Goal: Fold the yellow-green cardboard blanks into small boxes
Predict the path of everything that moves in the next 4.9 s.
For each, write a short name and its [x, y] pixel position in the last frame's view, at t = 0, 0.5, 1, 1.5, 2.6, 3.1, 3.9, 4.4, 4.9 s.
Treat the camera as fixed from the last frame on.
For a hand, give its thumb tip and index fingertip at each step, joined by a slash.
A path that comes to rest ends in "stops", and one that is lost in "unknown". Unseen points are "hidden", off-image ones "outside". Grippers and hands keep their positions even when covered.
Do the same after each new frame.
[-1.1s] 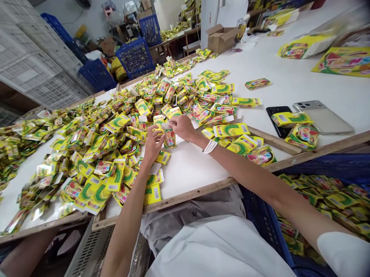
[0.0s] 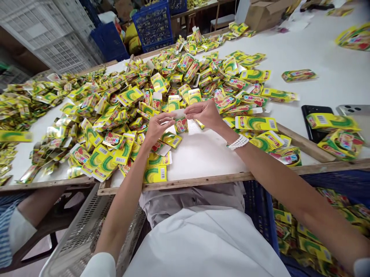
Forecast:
yellow-green cardboard box: hidden hidden hidden hidden hidden hidden [142, 115] [177, 114] [185, 116]
left hand: [178, 123]/[176, 119] [183, 126]/[181, 123] [185, 127]/[181, 125] [180, 120]/[179, 116] [179, 130]/[178, 126] [167, 126]/[166, 114] [157, 118]/[154, 115] [179, 123]/[178, 112] [173, 123]/[175, 110]
right hand: [182, 117]/[184, 113] [181, 124]/[179, 120] [180, 117]/[181, 116] [178, 116]/[179, 114] [181, 126]/[178, 123] [245, 67]/[251, 29] [182, 132]/[174, 130] [178, 107]/[179, 107] unknown

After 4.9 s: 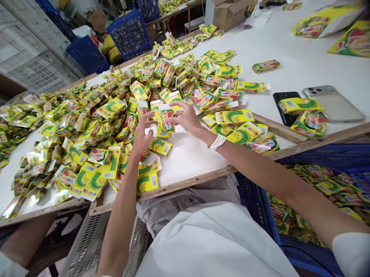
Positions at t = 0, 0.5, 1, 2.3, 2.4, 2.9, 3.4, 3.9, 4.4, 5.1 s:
left hand: [157, 128]/[157, 116] [167, 127]/[163, 119] [174, 127]/[167, 114] [167, 126]/[165, 124] [167, 125]/[164, 123] [163, 121]/[162, 120] [164, 122]/[162, 122] [160, 127]/[163, 121] [153, 139]/[163, 122] [163, 126]/[164, 125]

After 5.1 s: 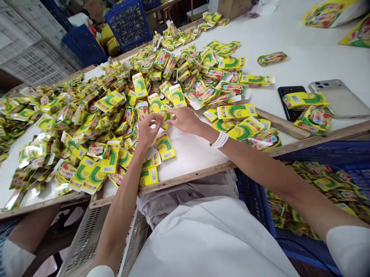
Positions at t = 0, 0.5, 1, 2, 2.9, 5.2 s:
left hand: [163, 120]/[163, 120] [163, 117]/[157, 109] [163, 119]/[158, 115] [164, 118]/[162, 115] [163, 116]/[162, 117] [166, 121]/[161, 113]
right hand: [168, 121]/[166, 115] [168, 115]/[165, 103] [164, 116]/[166, 115] [164, 117]/[161, 115] [162, 113]/[164, 115] unknown

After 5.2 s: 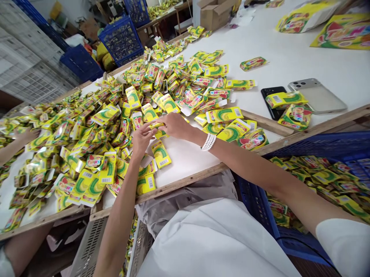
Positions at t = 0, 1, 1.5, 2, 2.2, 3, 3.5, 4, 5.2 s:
yellow-green cardboard box: hidden [140, 123] [155, 125] [152, 124] [163, 126] [154, 129] [159, 129] [160, 130] [160, 132]
left hand: [159, 129]/[155, 122] [146, 130]/[147, 127] [153, 126]/[146, 116] [144, 121]/[149, 122] [156, 124]/[156, 121] [154, 126]/[143, 119] [159, 126]/[149, 122] [158, 127]/[153, 127] [155, 125]/[155, 125]

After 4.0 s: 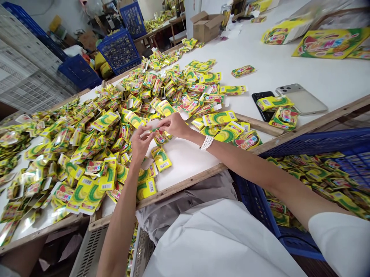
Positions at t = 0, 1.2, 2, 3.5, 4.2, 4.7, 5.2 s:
yellow-green cardboard box: [134, 119] [134, 119] [134, 119] [134, 119] [134, 119] [134, 119] [139, 138]
left hand: [158, 132]/[153, 131] [155, 129]/[156, 130] [154, 134]/[153, 134] [135, 146]/[131, 136] [136, 148]/[135, 142] [131, 145]/[137, 140] [135, 137]/[136, 135]
right hand: [161, 128]/[155, 128] [156, 128]/[154, 131] [159, 133]/[158, 129] [163, 135]/[156, 135] [163, 139]/[162, 139] [166, 137]/[158, 137] [151, 151]/[140, 135]

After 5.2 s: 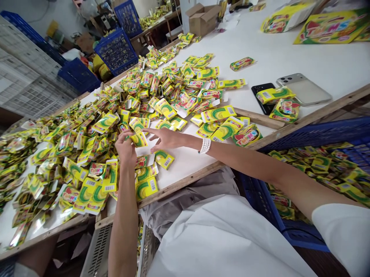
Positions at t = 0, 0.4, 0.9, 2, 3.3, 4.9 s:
yellow-green cardboard box: [138, 138] [158, 134] [156, 134] [157, 134] [156, 136] [158, 138]
left hand: [134, 137]/[136, 135] [143, 128]/[145, 127] [152, 130]/[145, 124] [157, 133]/[148, 131] [152, 131]/[150, 132] [155, 137]/[152, 136]
right hand: [151, 151]/[139, 135] [151, 128]/[159, 130] [156, 129]/[151, 118] [151, 121]/[148, 118] [152, 129]/[150, 129] unknown

